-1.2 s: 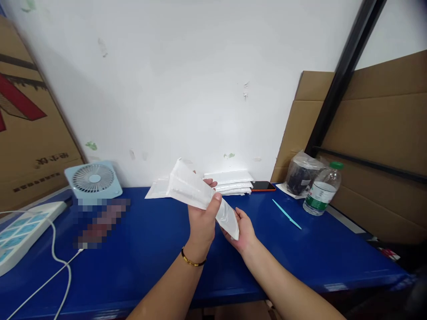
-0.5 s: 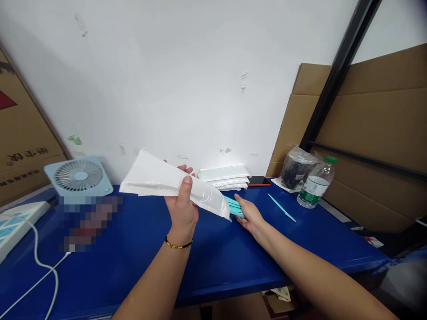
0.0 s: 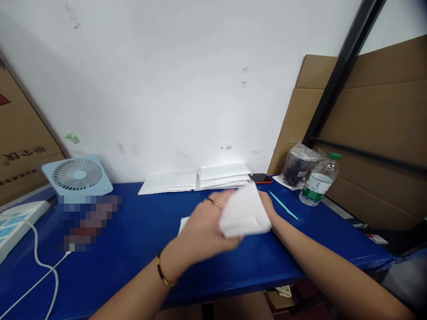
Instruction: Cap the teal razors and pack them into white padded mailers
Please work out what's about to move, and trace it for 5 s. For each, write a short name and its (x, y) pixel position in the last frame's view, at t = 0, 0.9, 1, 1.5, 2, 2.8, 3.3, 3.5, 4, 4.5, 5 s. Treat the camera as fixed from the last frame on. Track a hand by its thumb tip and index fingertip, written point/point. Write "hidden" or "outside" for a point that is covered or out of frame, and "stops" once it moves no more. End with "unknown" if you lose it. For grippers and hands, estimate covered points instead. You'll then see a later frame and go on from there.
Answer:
white padded mailer: (240, 215) (228, 262) (228, 262) (237, 259) (233, 256) stops
bunch of teal razors: (234, 207) (231, 211) (228, 209) (219, 205) (219, 209) (216, 214) stops
teal razor: hidden hidden hidden hidden hidden (211, 193) (215, 198) (216, 200) (216, 201) hidden hidden
teal razor: hidden hidden hidden hidden hidden (235, 203) (232, 204) (233, 202) (219, 198) (215, 200) hidden
left hand: (238, 237)/(234, 195) (222, 218)/(224, 205) (218, 215)/(221, 204) (220, 276)/(231, 245) (207, 200)/(208, 198) (206, 199)/(208, 199) (205, 199)/(211, 199) (207, 200)/(211, 200) (209, 199)/(210, 201) (210, 201)/(212, 196) (210, 205)/(208, 205)
right hand: (247, 190)/(253, 202) (240, 220)/(232, 196) (233, 215)/(227, 198) (239, 197)/(229, 195) (225, 198)/(223, 198) (241, 199)/(239, 197) (241, 201)/(242, 201) (245, 201)/(247, 199) (233, 199)/(234, 199) (236, 203)/(236, 202) (232, 206)/(235, 206)

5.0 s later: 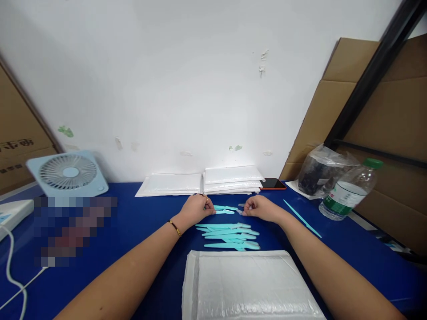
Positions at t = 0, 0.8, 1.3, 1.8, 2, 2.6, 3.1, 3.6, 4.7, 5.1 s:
left hand: (216, 214)/(213, 213) (215, 214)/(212, 211) (222, 218)/(218, 215) (223, 215)/(220, 215) (221, 214)/(219, 207) (223, 219)/(217, 218) (218, 212)/(220, 207) (224, 219)/(222, 221) (225, 230)/(219, 224) (220, 216)/(216, 212)
right hand: (242, 216)/(245, 216) (245, 212)/(249, 212) (242, 216)/(244, 215) (240, 215)/(240, 215) (247, 212)/(247, 210) (246, 221)/(249, 219) (253, 221)/(252, 219) (246, 220)/(246, 220) (243, 227)/(245, 223) (247, 212)/(249, 213)

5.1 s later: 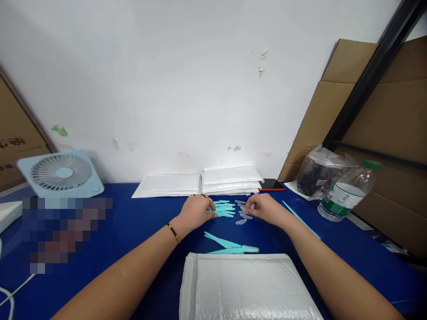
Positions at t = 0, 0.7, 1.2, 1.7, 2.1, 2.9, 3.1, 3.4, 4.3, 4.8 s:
bunch of teal razors: (223, 210) (223, 210) (223, 210) (223, 210) (225, 214) (223, 211) (224, 211) (225, 215) (227, 217) (230, 222)
left hand: (218, 218)/(215, 214) (224, 226)/(217, 226) (222, 214)/(219, 218) (218, 216)/(216, 214) (219, 215)/(222, 201) (217, 209)/(217, 207) (222, 217)/(225, 203) (226, 220)/(227, 209) (228, 227)/(231, 212) (234, 239)/(236, 213)
right hand: (246, 214)/(248, 215) (246, 229)/(248, 227) (247, 217)/(248, 216) (238, 216)/(239, 216) (239, 218)/(241, 218) (250, 211)/(251, 210) (247, 227)/(247, 224) (248, 235)/(248, 232) (257, 208)/(257, 210) (257, 209)/(239, 207)

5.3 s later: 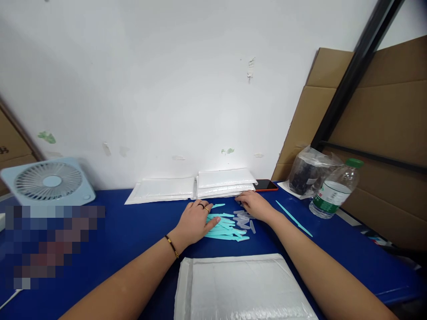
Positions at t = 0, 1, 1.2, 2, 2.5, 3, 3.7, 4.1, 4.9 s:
clear plastic razor cap: hidden hidden hidden (247, 204) (246, 204) (236, 195) hidden hidden hidden
left hand: (221, 218)/(217, 207) (208, 210)/(208, 211) (209, 210)/(208, 211) (212, 214)/(210, 215) (211, 214)/(210, 216) (211, 204)/(209, 208) (207, 205)/(206, 207) (211, 216)/(210, 216) (209, 209)/(208, 211)
right hand: (244, 202)/(235, 202) (233, 207)/(231, 208) (234, 208)/(233, 210) (246, 201)/(243, 201) (250, 207)/(246, 205) (240, 194)/(242, 195) (241, 198)/(241, 198) (250, 212)/(250, 210) (235, 207)/(234, 208)

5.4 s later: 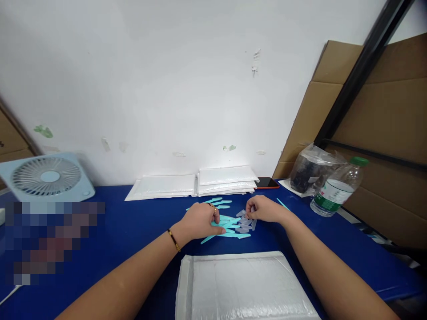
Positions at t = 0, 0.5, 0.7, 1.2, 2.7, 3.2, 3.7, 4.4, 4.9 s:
left hand: (225, 229)/(217, 223) (221, 221)/(217, 222) (222, 218)/(217, 220) (212, 217)/(210, 219) (215, 216)/(211, 218) (216, 215)/(212, 217) (220, 213)/(215, 214) (212, 222)/(211, 224) (214, 216)/(211, 218)
right hand: (248, 217)/(250, 216) (247, 218)/(245, 217) (241, 217)/(239, 216) (243, 214)/(243, 213) (248, 218)/(249, 216) (242, 215)/(243, 213) (235, 213)/(237, 212) (242, 220)/(243, 219) (239, 218)/(241, 217)

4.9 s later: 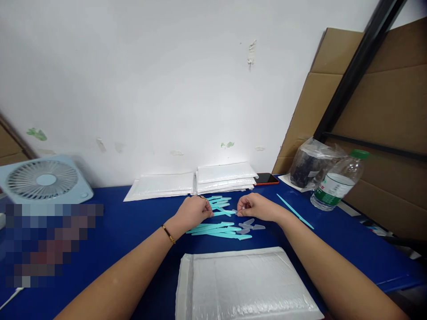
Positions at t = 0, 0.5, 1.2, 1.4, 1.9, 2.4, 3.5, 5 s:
left hand: (213, 214)/(210, 216) (218, 219)/(214, 216) (217, 214)/(212, 216) (217, 214)/(213, 216) (220, 216)/(218, 213) (218, 218)/(215, 219) (212, 201)/(212, 208) (219, 226)/(215, 227)
right hand: (238, 215)/(240, 214) (247, 204)/(243, 204) (240, 214)/(239, 213) (239, 215)/(239, 213) (243, 209)/(242, 208) (247, 217)/(248, 215) (245, 207)/(244, 208) (240, 226)/(239, 227)

